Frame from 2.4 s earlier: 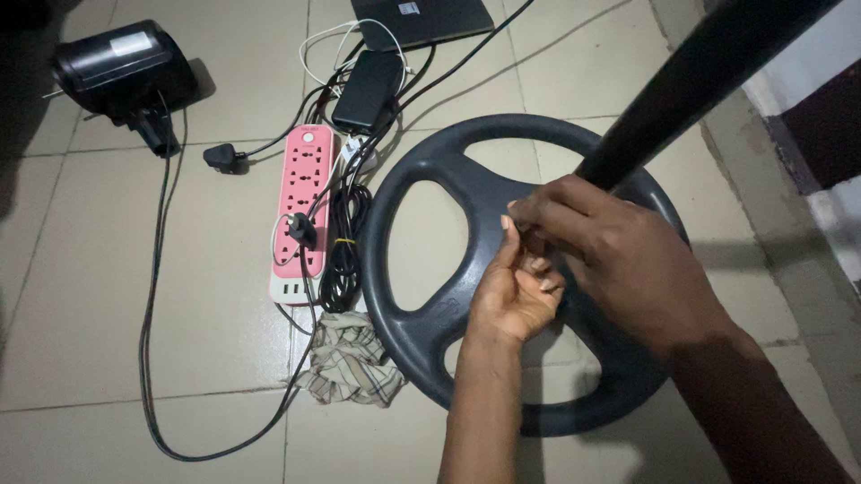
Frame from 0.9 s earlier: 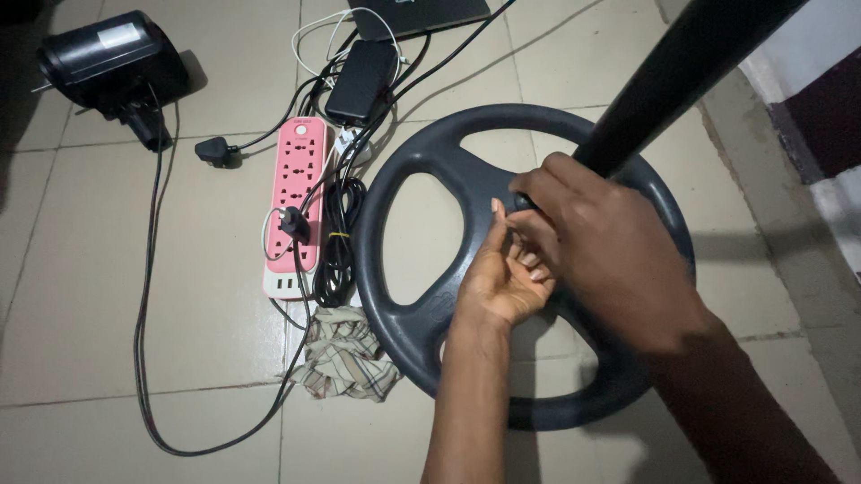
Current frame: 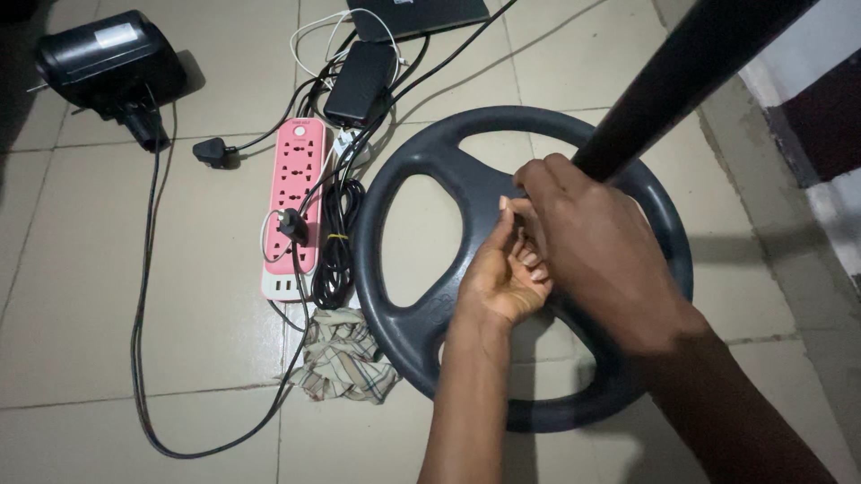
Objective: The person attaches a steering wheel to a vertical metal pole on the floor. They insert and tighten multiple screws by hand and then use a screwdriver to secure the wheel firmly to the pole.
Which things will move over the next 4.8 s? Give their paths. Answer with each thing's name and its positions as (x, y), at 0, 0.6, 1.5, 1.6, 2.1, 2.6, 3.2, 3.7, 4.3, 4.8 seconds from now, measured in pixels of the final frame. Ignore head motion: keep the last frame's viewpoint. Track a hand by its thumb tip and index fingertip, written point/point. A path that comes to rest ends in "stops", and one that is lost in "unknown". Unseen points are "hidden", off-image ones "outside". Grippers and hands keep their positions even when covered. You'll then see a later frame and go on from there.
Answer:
black-handled screwdriver: (527, 205) (526, 206) (553, 199) (575, 204) (607, 224) (598, 224) (584, 220) (572, 221) (576, 212) (587, 222)
left hand: (501, 196)/(522, 223) (505, 202)/(520, 229) (502, 234)/(505, 243) (515, 246)/(509, 242) (544, 262)/(533, 249) (543, 263)/(531, 251) (545, 260)/(534, 248) (550, 252)/(541, 246) stops
right hand: (528, 205)/(533, 183) (528, 221)/(527, 204) (536, 215)/(556, 174) (557, 220)/(583, 170) (591, 227)/(638, 199) (586, 226)/(622, 197) (554, 227)/(605, 212) (581, 233)/(580, 201) (568, 244)/(589, 199) (569, 234)/(611, 227)

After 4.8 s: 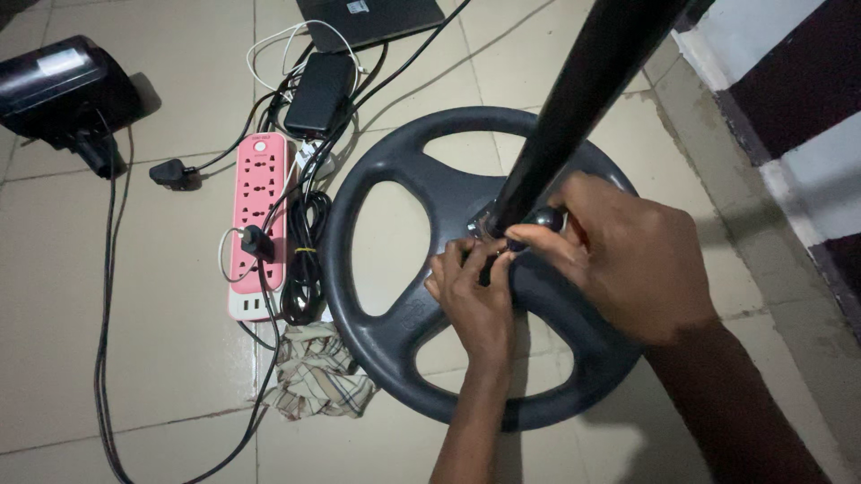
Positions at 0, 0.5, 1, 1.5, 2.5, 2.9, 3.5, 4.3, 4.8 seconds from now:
black-handled screwdriver: (541, 223) (524, 236) (529, 234) (534, 229) (539, 233) (532, 230) (527, 230) (519, 233) (513, 229)
left hand: (510, 256)/(503, 245) (510, 255)/(506, 244) (509, 257)/(506, 248) (509, 257)/(500, 249) (510, 257)/(500, 248) (508, 256)/(503, 242) (506, 256)/(500, 244) (508, 260)/(495, 241) (503, 266)/(482, 247)
right hand: (524, 237)/(564, 226) (535, 254)/(520, 214) (518, 268)/(537, 214) (512, 254)/(553, 229) (521, 251)/(572, 252) (520, 251)/(519, 212) (530, 247)/(519, 207) (521, 246)/(505, 212) (514, 242)/(505, 209)

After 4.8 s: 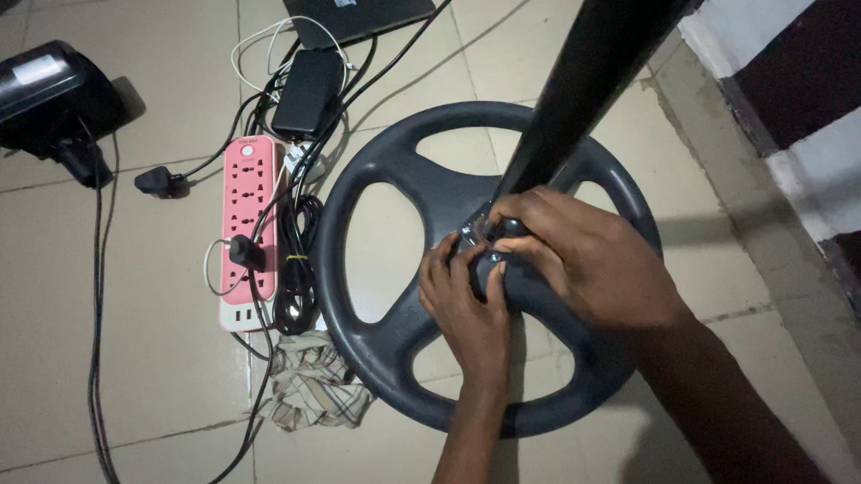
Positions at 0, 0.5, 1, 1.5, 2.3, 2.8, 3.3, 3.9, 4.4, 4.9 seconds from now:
black-handled screwdriver: (509, 233) (505, 234) (608, 175) (559, 198) (569, 205) (561, 207) (568, 259) (644, 352) (627, 320) (606, 280)
left hand: (501, 269)/(479, 249) (501, 269)/(475, 248) (501, 270)/(428, 244) (499, 266)/(432, 234) (453, 199)/(454, 183) (461, 186)/(470, 176) (493, 281)/(456, 238) (485, 286)/(441, 227) (447, 283)/(443, 211) (433, 278)/(446, 212)
right hand: (509, 246)/(500, 212) (510, 246)/(507, 211) (583, 167)/(573, 145) (512, 213)/(520, 180) (519, 203)/(538, 184) (507, 211)/(536, 187) (513, 295)/(575, 221) (506, 299)/(576, 266) (486, 318)/(553, 295) (472, 328)/(535, 309)

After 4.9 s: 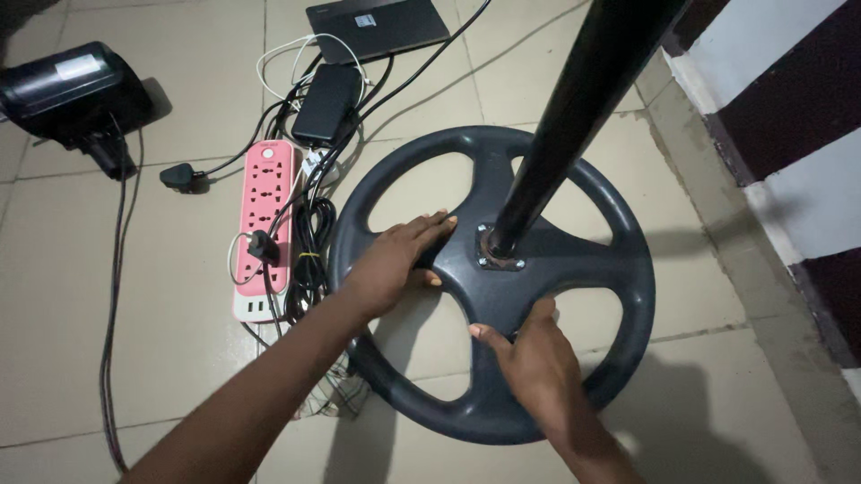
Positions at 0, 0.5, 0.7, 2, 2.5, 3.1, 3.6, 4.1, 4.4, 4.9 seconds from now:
black-handled screwdriver: (605, 287) (582, 236) (551, 222) (522, 225) (493, 236) (509, 229) (506, 218) (493, 238) (505, 229) (498, 237)
left hand: (437, 280)/(453, 216) (494, 279)/(470, 247) (486, 271)/(475, 251) (484, 263)/(478, 255) (486, 263)/(477, 255) (486, 265)/(481, 255) (486, 259)/(483, 255) (481, 261)/(483, 254) (493, 270)/(479, 251) (491, 265)/(489, 258)
right hand: (473, 330)/(534, 314) (569, 260)/(559, 236) (541, 236)/(547, 210) (518, 228)/(540, 211) (502, 228)/(513, 193) (487, 232)/(526, 233) (500, 243)/(533, 197) (499, 245)/(493, 207) (490, 235)/(523, 221) (496, 272)/(502, 225)

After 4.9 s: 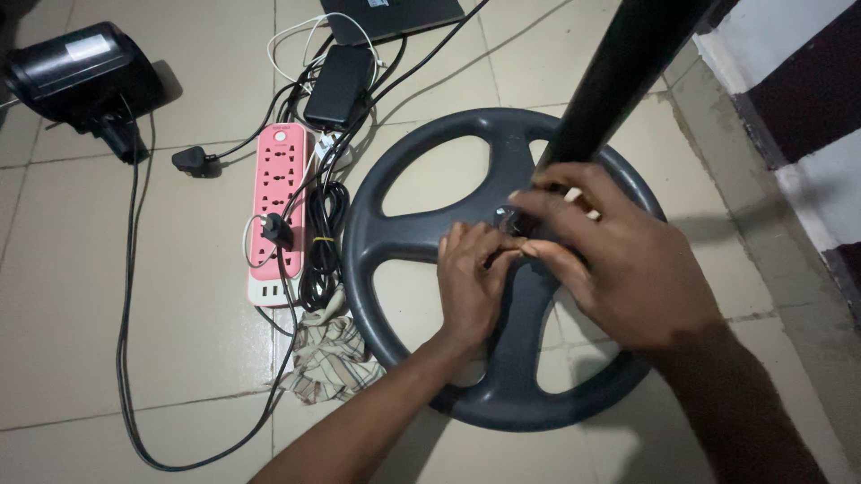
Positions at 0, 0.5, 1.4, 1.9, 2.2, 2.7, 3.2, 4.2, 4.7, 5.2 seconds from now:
black-handled screwdriver: (530, 222) (539, 229) (528, 217) (535, 226) (525, 235) (513, 236) (529, 218) (516, 229) (517, 232) (527, 222)
left hand: (518, 253)/(516, 245) (514, 249)/(513, 237) (510, 245)/(511, 227) (506, 251)/(507, 229) (505, 253)/(516, 232) (507, 272)/(500, 265) (498, 259)/(524, 247) (498, 242)/(511, 243) (500, 238)/(513, 234) (503, 237)/(517, 235)
right hand: (528, 258)/(534, 210) (539, 248)/(544, 215) (529, 241)/(529, 208) (505, 249)/(545, 215) (532, 280)/(513, 234) (551, 240)/(505, 222) (506, 233)/(547, 211) (518, 258)/(529, 216) (512, 228)/(549, 223) (529, 235)/(555, 206)

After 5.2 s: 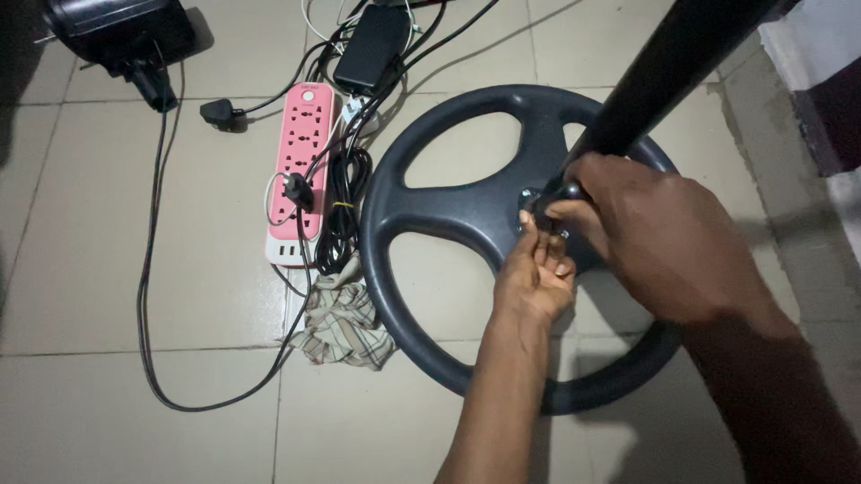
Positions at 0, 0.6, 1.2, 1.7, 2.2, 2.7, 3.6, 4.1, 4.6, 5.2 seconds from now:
black-handled screwdriver: (557, 202) (551, 212) (559, 193) (552, 199) (551, 206) (548, 192) (554, 203) (546, 210) (627, 206) (660, 199)
left hand: (524, 219)/(540, 218) (527, 224)/(539, 210) (530, 228)/(528, 221) (525, 230)/(523, 218) (529, 226)/(525, 216) (524, 229)/(519, 214) (526, 232)/(525, 220) (533, 232)/(529, 220) (555, 254)/(541, 230) (578, 278)/(567, 237)
right hand: (557, 214)/(588, 188) (561, 231)/(559, 198) (529, 203)/(597, 234) (552, 219)/(572, 188) (559, 226)/(568, 173) (538, 224)/(581, 201) (542, 234)/(584, 211) (557, 214)/(558, 181) (630, 212)/(672, 174) (663, 196)/(710, 175)

